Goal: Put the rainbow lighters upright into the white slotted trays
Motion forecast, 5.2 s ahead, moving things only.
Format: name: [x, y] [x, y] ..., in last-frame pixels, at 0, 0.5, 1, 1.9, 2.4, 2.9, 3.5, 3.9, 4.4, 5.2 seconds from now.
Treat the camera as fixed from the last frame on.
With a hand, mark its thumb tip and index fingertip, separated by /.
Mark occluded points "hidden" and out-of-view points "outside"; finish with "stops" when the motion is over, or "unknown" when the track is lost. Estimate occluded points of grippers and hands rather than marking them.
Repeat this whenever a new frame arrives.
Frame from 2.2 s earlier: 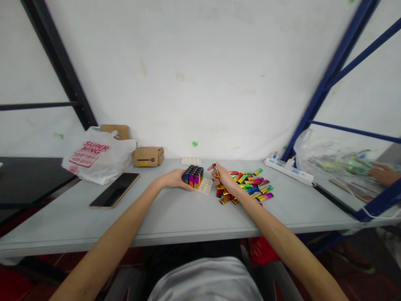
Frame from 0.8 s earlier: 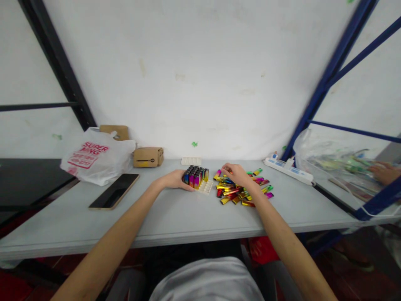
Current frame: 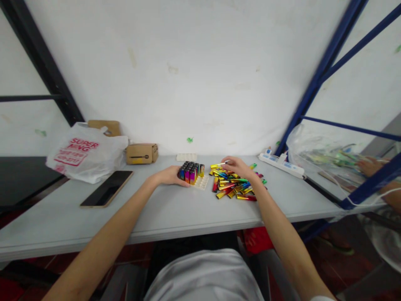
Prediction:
pink and gold metallic lighter: [219, 166] [218, 165] [217, 166] [202, 172] stops
red and gold metallic lighter: hidden hidden hidden hidden hidden [223, 165] [224, 164] [217, 161] [215, 164] [212, 167]
right hand: [223, 168]/[221, 168] [218, 157]/[216, 161] [214, 164]/[220, 171] [204, 169]/[206, 172] [200, 172]/[203, 174] [219, 163]/[218, 164] [224, 163]/[224, 163] [217, 156]/[216, 161] [210, 158]/[212, 166] [206, 164]/[208, 170]

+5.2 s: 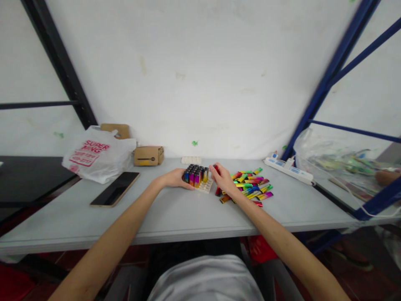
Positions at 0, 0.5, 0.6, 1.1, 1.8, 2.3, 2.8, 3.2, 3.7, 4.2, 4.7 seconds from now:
red and gold metallic lighter: [216, 171] [209, 176] [208, 177] [206, 177] stops
blue and gold metallic lighter: hidden hidden hidden hidden [223, 175] [227, 176] [224, 165] [224, 164] [221, 171] [214, 175] [206, 178]
right hand: [210, 167]/[212, 174] [208, 173]/[207, 173] [207, 175]/[206, 173] [205, 178]/[206, 179] [218, 177]/[218, 174] [221, 177]/[225, 176] [224, 164]/[220, 164] [222, 163]/[221, 169] [219, 164]/[220, 178] unknown

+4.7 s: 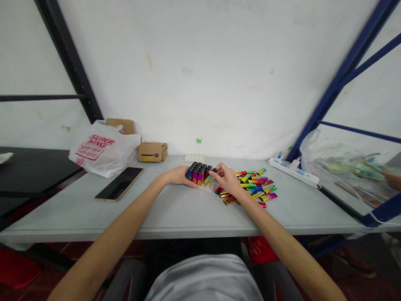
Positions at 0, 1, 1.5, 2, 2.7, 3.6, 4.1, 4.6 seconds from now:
green and gold metallic lighter: hidden hidden [229, 172] [231, 171] [225, 169] [219, 169] [211, 180] [207, 180]
right hand: [210, 173]/[215, 174] [206, 176]/[213, 178] [226, 172]/[226, 170] [230, 170]/[231, 169] [225, 161]/[222, 168] [214, 169]/[217, 175] [208, 177]/[216, 183] [203, 181]/[209, 181]

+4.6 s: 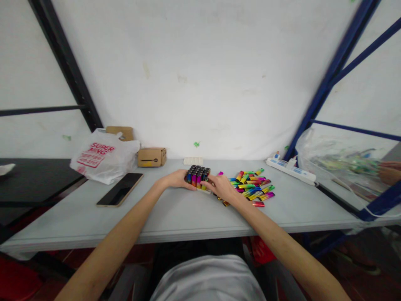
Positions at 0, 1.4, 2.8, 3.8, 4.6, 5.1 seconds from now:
magenta and gold metallic lighter: [219, 175] [221, 167] [215, 174] [211, 175] stops
dark red and gold metallic lighter: [217, 190] [217, 190] [217, 190] [217, 190] [218, 174] [223, 164]
right hand: [201, 184]/[207, 184] [222, 159]/[220, 165] [212, 169]/[216, 175] [220, 185]/[218, 182] [221, 172]/[218, 168] [223, 162]/[216, 162]

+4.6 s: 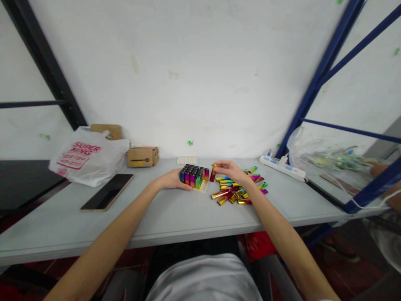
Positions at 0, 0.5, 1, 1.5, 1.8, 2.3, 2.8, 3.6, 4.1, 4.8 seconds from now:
dark red and gold metallic lighter: [213, 173] [217, 163] [220, 162] [221, 164] [221, 167] [219, 166] [217, 166] [207, 174] [205, 175] [206, 178]
right hand: [216, 170]/[213, 166] [218, 161]/[211, 160] [216, 161]/[217, 167] [215, 160]/[219, 170] [216, 164]/[221, 172] [212, 164]/[220, 173] [212, 164]/[213, 168] [206, 177]/[209, 176] [204, 178]/[212, 180] [227, 169]/[230, 169]

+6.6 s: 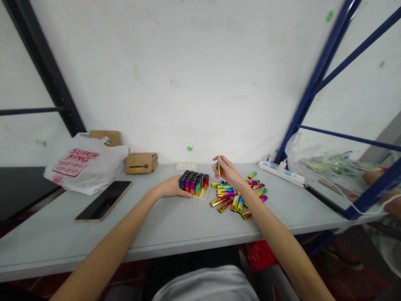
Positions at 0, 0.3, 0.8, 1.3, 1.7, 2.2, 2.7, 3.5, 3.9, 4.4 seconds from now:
green and gold metallic lighter: [219, 166] [216, 173] [214, 174] [207, 183] [206, 186] stops
red and gold metallic lighter: hidden hidden hidden hidden hidden hidden [235, 177] [226, 168] [222, 171] [220, 173]
right hand: [218, 158]/[215, 161] [214, 166]/[218, 178] [215, 165]/[210, 177] [206, 178]/[211, 180] [204, 184]/[210, 185] [204, 184]/[212, 188] [232, 178]/[235, 175] [225, 169]/[224, 167] [224, 162]/[222, 167] [215, 167]/[218, 177]

